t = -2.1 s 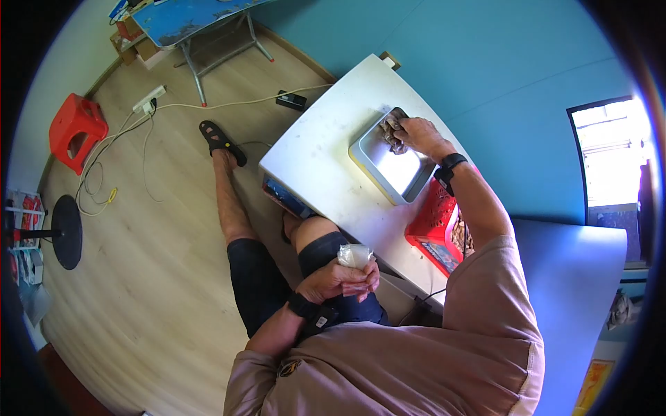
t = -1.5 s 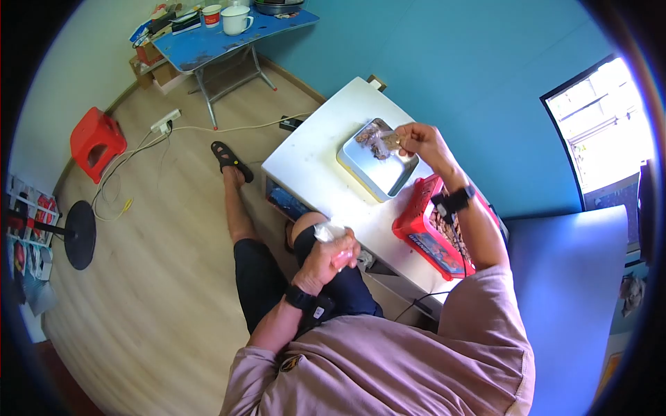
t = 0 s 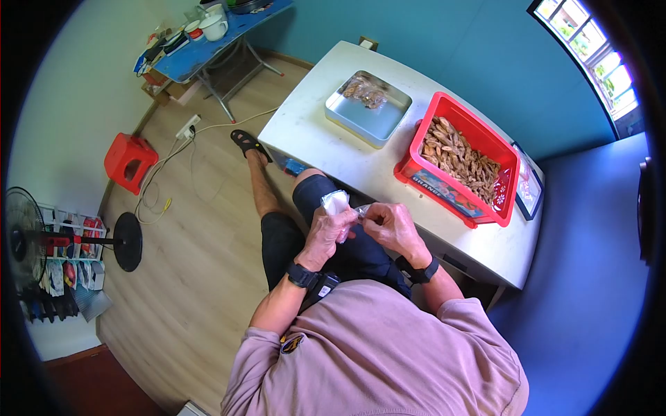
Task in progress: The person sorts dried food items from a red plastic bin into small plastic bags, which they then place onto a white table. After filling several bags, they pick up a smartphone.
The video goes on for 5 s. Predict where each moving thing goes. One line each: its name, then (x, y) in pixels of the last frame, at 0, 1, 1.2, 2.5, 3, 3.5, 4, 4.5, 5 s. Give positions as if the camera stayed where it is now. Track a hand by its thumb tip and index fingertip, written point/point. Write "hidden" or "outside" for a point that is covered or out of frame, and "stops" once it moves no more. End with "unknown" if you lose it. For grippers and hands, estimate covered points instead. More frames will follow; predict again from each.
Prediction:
bundle of empty clear plastic bags: (337, 210) (404, 162) (381, 181) (321, 232) (332, 221) (320, 195) (317, 193) (313, 191) (318, 205)
small clear bag of dried food: (361, 211) (454, 143) (457, 127) (328, 221) hidden hidden hidden hidden hidden
small clear bag of dried food: hidden hidden hidden hidden hidden (365, 92) (384, 91) (342, 175) (343, 200)
left hand: (356, 211)/(355, 216) (424, 170)/(425, 166) (397, 187)/(398, 184) (307, 216)/(345, 231) (343, 231)/(352, 227) (328, 194)/(338, 197) (327, 195)/(338, 200) (329, 187)/(335, 183) (339, 204)/(343, 206)
right hand: (368, 222)/(369, 220) (471, 135)/(470, 142) (467, 123)/(469, 122) (325, 209)/(326, 206) (343, 198)/(342, 195) (366, 105)/(376, 94) (380, 84)/(384, 86) (352, 168)/(349, 173) (353, 195)/(346, 201)

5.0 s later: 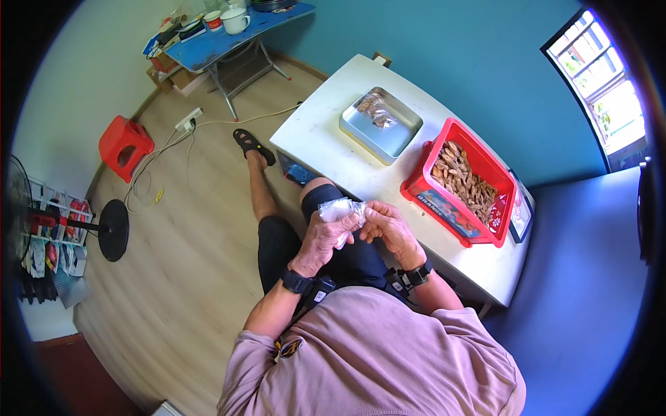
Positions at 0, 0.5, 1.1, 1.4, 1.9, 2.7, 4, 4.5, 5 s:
bundle of empty clear plastic bags: (335, 215) (348, 221) (350, 213) (373, 207) (415, 184) (349, 204) (350, 220) (342, 204) (332, 199)
small clear bag of dried food: (358, 212) (364, 220) (373, 220) (395, 218) (472, 172) (468, 169) (355, 214) hidden hidden
left hand: (357, 216)/(358, 218) (370, 227)/(367, 231) (367, 216)/(368, 220) (391, 212)/(392, 213) (433, 192)/(434, 187) (362, 202)/(365, 204) (356, 228)/(368, 232) (355, 212)/(360, 211) (344, 198)/(348, 211)
right hand: (368, 208)/(359, 213) (371, 220)/(369, 229) (387, 215)/(384, 221) (407, 216)/(400, 221) (488, 170)/(487, 177) (480, 164)/(481, 164) (356, 209)/(360, 207) (381, 117)/(384, 114) (378, 127)/(389, 124)

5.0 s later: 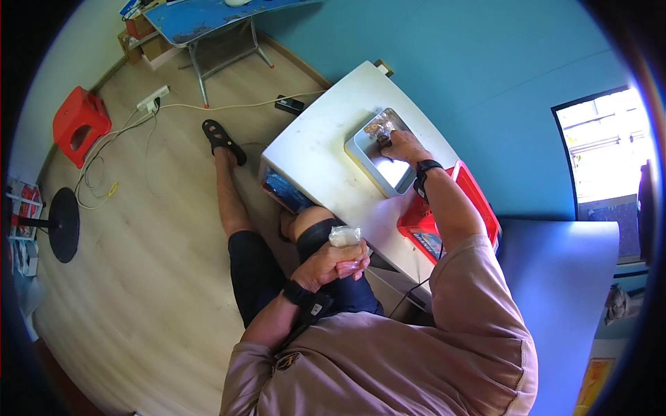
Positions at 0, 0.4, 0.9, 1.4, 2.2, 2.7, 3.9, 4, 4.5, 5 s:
bundle of empty clear plastic bags: (346, 243) (342, 244) (338, 243) (352, 256) (369, 277) (367, 266) (368, 247) (363, 247) (360, 249) (366, 270)
small clear bag of dried food: (384, 141) (382, 148) (395, 150) (385, 258) (385, 278) (387, 272) (465, 220) (473, 215) (479, 217) (397, 275)
left hand: (361, 245)/(362, 257) (356, 249)/(360, 255) (355, 247)/(358, 251) (374, 261)/(373, 254) (388, 286)/(382, 286) (384, 274)/(381, 271) (382, 254)/(380, 250) (378, 254)/(377, 249) (369, 242)/(373, 253) (368, 243)/(381, 269)
right hand: (383, 152)/(393, 150) (375, 156)/(391, 161) (402, 154)/(396, 155) (397, 264)/(382, 253) (387, 281)/(384, 283) (394, 278)/(389, 276) (477, 216)/(480, 220) (485, 215)/(486, 217) (490, 216)/(491, 213) (415, 264)/(414, 263)

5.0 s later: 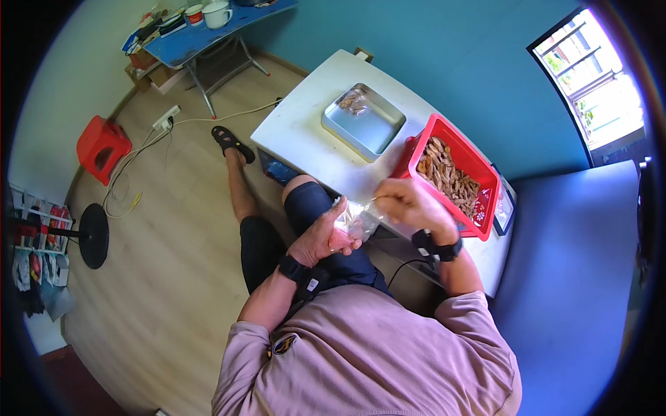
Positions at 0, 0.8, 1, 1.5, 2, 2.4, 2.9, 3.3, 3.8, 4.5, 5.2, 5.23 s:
bundle of empty clear plastic bags: (343, 224) (331, 218) (328, 219) (328, 219) (313, 204) (313, 202) (311, 204) (311, 205) (293, 189) (314, 213) (331, 225) (330, 224)
small clear bag of dried food: hidden hidden hidden hidden (356, 104) (358, 114) (367, 121) (370, 112) (345, 169) (347, 212) (350, 222) (349, 222)
left hand: (341, 196)/(359, 222) (338, 230)/(352, 231) (336, 232)/(349, 233) (337, 235)/(343, 230) (324, 205)/(331, 209) (326, 206)/(328, 215) (323, 207)/(328, 214) (324, 208)/(329, 210) (310, 183)/(312, 187) (332, 218)/(332, 217) (352, 232)/(349, 231) (350, 231)/(348, 230)
right hand: (380, 204)/(381, 204) (336, 201)/(332, 195) (333, 211)/(326, 208) (339, 195)/(331, 172) (354, 114)/(365, 111) (365, 119)/(368, 114) (373, 121)/(367, 119) (377, 110)/(369, 110) (357, 162)/(355, 165) (365, 206)/(360, 207) (351, 221)/(349, 225) (352, 221)/(349, 226)

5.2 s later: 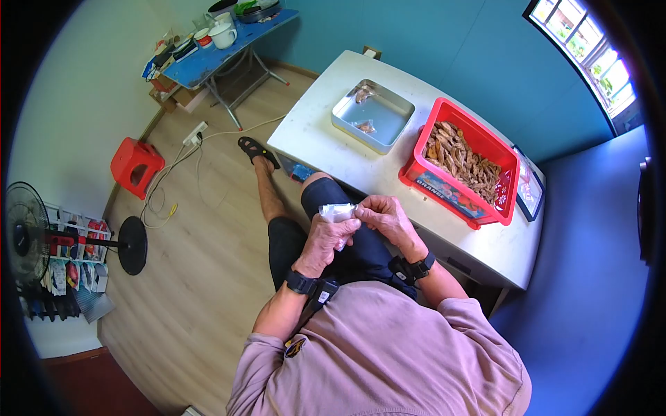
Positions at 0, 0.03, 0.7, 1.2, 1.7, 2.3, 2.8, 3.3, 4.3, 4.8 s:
bundle of empty clear plastic bags: (336, 215) (335, 215) (337, 203) (396, 168) (385, 175) (358, 199) (337, 220) (335, 218) (318, 208) (317, 208)
small clear bag of dried food: (356, 211) (355, 212) (369, 208) (425, 177) (467, 147) (469, 126) (346, 211) hidden hidden hidden
left hand: (357, 221)/(355, 221) (356, 220)/(354, 220) (357, 206)/(356, 204) (419, 178)/(419, 172) (403, 180)/(401, 176) (366, 191)/(371, 197) (335, 191)/(355, 215) (344, 222)/(354, 228) (328, 207)/(334, 216) (328, 210)/(332, 215)
right hand: (356, 210)/(356, 215) (356, 210)/(356, 216) (383, 194)/(378, 194) (438, 183)/(433, 186) (473, 137)/(478, 143) (479, 114)/(482, 117) (356, 199)/(359, 202) (339, 207)/(344, 208) (365, 123)/(365, 111) (374, 129)/(371, 122)

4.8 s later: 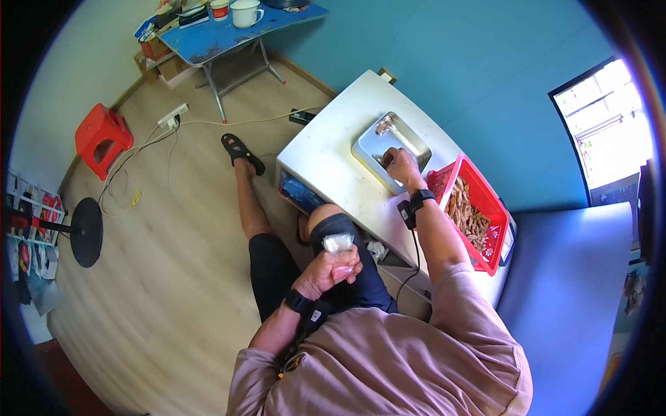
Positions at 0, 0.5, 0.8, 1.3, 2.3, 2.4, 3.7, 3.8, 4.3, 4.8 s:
bundle of empty clear plastic bags: (338, 249) (308, 231) (322, 241) (338, 261) (356, 268) (355, 266) (348, 263) (348, 262) (428, 228) (377, 236)
small clear bag of dried food: (385, 160) (382, 165) (352, 238) (357, 260) (373, 272) (381, 272) (371, 269) (372, 267) (452, 235) (479, 191)
left hand: (352, 253)/(353, 258) (323, 232)/(328, 228) (344, 242)/(344, 238) (356, 263)/(354, 265) (370, 273)/(370, 272) (369, 271)/(369, 271) (362, 269)/(361, 270) (363, 266)/(362, 270) (443, 238)/(441, 236) (390, 243)/(390, 247)
right hand: (389, 166)/(386, 157) (381, 175)/(380, 174) (356, 251)/(352, 242) (362, 272)/(357, 266) (380, 280)/(373, 273) (385, 279)/(379, 272) (382, 279)/(371, 270) (386, 277)/(373, 266) (466, 235)/(463, 228) (486, 179)/(485, 185)

